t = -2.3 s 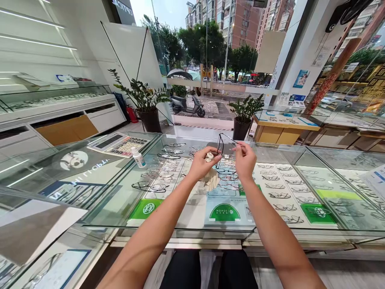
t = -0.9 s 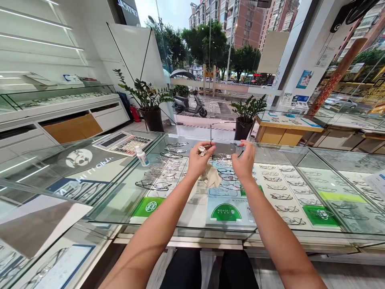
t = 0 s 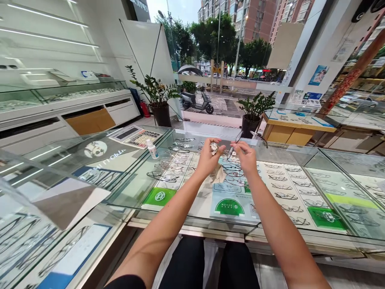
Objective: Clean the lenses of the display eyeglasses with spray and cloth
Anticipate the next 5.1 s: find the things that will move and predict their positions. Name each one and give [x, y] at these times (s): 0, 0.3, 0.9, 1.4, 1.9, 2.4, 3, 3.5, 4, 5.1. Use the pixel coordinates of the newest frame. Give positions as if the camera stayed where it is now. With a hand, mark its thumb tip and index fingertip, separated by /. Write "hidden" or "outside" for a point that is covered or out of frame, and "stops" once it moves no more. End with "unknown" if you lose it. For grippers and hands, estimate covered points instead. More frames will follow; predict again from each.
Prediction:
thin black-framed eyeglasses: [233, 148] [233, 147] [233, 151] [235, 148] [234, 146] [229, 152] [223, 155] [222, 155] [233, 146] [231, 148]
beige cleaning cloth: [217, 172] [176, 194] [143, 186] [146, 182] stops
small white spray bottle: [152, 149] [152, 149] [152, 149] [152, 142] [213, 140] [216, 151] [214, 149] [213, 149] [219, 152] [149, 146]
left hand: [224, 147]/[217, 145] [183, 139]/[179, 145] [155, 155]/[141, 149] [160, 144]/[156, 145] [221, 140]/[216, 143] [212, 139]/[217, 157] [218, 143]/[217, 150] [216, 143]/[216, 149] [225, 150]/[222, 154] [157, 150]/[152, 147]
right hand: [233, 145]/[229, 146] [234, 146]/[231, 146] [234, 146]/[231, 147] [235, 146]/[232, 148] [232, 145]/[231, 148] [228, 152]/[224, 156] [222, 156]/[220, 161] [222, 158]/[220, 162] [234, 147]/[230, 149] [232, 149]/[230, 149]

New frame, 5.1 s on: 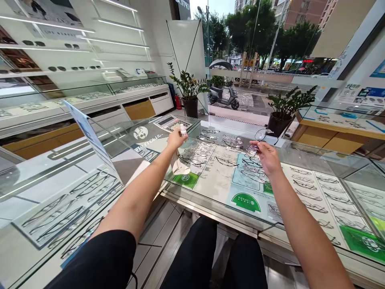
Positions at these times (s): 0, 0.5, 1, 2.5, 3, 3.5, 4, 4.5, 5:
thin black-framed eyeglasses: [257, 142] [257, 142] [257, 143] [259, 141] [263, 138] [257, 143] [287, 114] [290, 101] [284, 98]
beige cleaning cloth: [179, 165] [179, 165] [169, 154] [250, 149] [251, 152] [250, 158] [275, 143] [272, 126] [270, 127]
left hand: [188, 136]/[184, 134] [176, 141]/[171, 133] [168, 138]/[166, 140] [246, 141]/[249, 146] [250, 144]/[253, 146] [256, 150]/[250, 145] [284, 130]/[280, 130] [293, 113]/[285, 107] [289, 114]/[280, 118]
right hand: [258, 144]/[255, 143] [257, 144]/[254, 144] [257, 144]/[253, 144] [262, 142]/[256, 142] [266, 140]/[261, 138] [260, 142]/[253, 144] [288, 111]/[275, 114] [292, 101]/[285, 105] [287, 98]/[285, 101]

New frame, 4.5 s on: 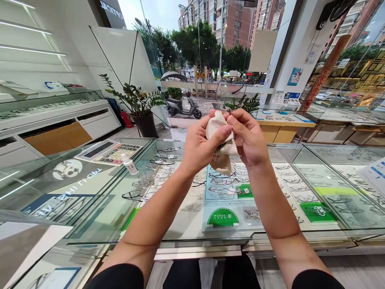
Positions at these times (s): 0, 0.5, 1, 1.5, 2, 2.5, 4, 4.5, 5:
thin black-framed eyeglasses: [229, 115] [223, 112] [225, 109] [224, 110] [226, 111] [227, 113] [224, 112] [223, 115] [213, 126]
beige cleaning cloth: [220, 141] [219, 142] [219, 137] [223, 138] [222, 135] [222, 135] [223, 138] [220, 137] [208, 133]
left hand: [234, 127]/[229, 120] [230, 129]/[227, 131] [228, 118]/[228, 124] [234, 132]/[226, 129] [235, 126]/[230, 126] [231, 120]/[232, 122] [225, 121]/[224, 134] [222, 116]/[223, 132] [203, 105]/[209, 124]
right hand: [228, 115]/[227, 119] [226, 111]/[227, 113] [226, 112]/[228, 117] [228, 110]/[229, 117] [229, 113]/[230, 118] [230, 112]/[230, 119] [229, 111]/[229, 116] [224, 113]/[225, 117] [218, 126]/[220, 128]

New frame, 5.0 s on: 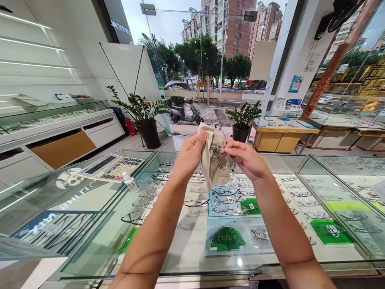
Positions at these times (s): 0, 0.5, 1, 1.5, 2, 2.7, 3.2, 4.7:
thin black-framed eyeglasses: [219, 150] [220, 155] [221, 154] [219, 153] [213, 155] [227, 149] [231, 153] [220, 129]
beige cleaning cloth: [213, 157] [217, 163] [216, 161] [214, 163] [211, 163] [189, 172] [193, 170] [190, 159]
left hand: [209, 131]/[214, 147] [225, 151]/[221, 140] [222, 149]/[221, 140] [214, 140]/[216, 144] [209, 129]/[211, 144] [209, 139]/[199, 155] [224, 159]/[219, 131] [209, 141]/[191, 119]
right hand: [224, 150]/[225, 152] [222, 153]/[223, 155] [223, 150]/[223, 152] [223, 150]/[222, 150] [217, 152]/[217, 154] [235, 145]/[235, 150] [233, 151]/[237, 157] [236, 143]/[245, 122]

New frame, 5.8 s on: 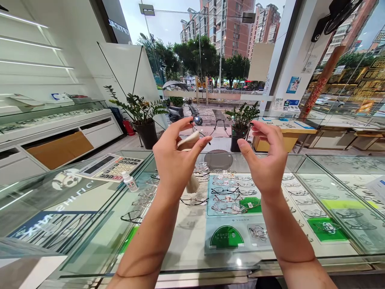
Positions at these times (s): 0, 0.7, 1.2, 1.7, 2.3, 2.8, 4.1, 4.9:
right hand: [242, 140]/[251, 122] [238, 142]/[245, 125] [240, 141]/[246, 122] [242, 141]/[249, 122] [243, 141]/[250, 122] [243, 140]/[248, 122] [250, 137]/[249, 124] [258, 132]/[252, 129]

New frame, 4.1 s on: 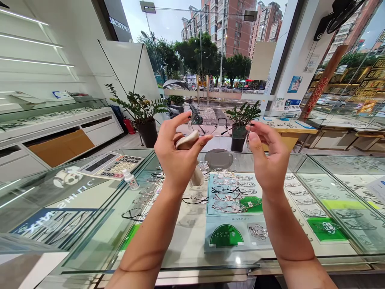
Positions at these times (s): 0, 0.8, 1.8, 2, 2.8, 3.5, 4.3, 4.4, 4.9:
thin black-framed eyeglasses: [221, 124] [225, 127] [224, 131] [225, 131] [228, 131] [234, 140] [178, 193] stops
beige cleaning cloth: [193, 159] [197, 158] [202, 166] [203, 166] [206, 176] [198, 196] outside outside outside
left hand: [211, 134]/[192, 114] [215, 138]/[194, 115] [217, 139]/[191, 118] [216, 138]/[193, 117] [219, 136]/[204, 120] [222, 135]/[225, 147] [135, 221]/[128, 230] [132, 221]/[127, 231] [144, 210]/[140, 215]
right hand: [252, 136]/[251, 123] [259, 131]/[254, 128] [256, 130]/[251, 131] [257, 130]/[251, 131] [237, 138]/[239, 132] [231, 151]/[231, 146] [195, 187]/[198, 189] stops

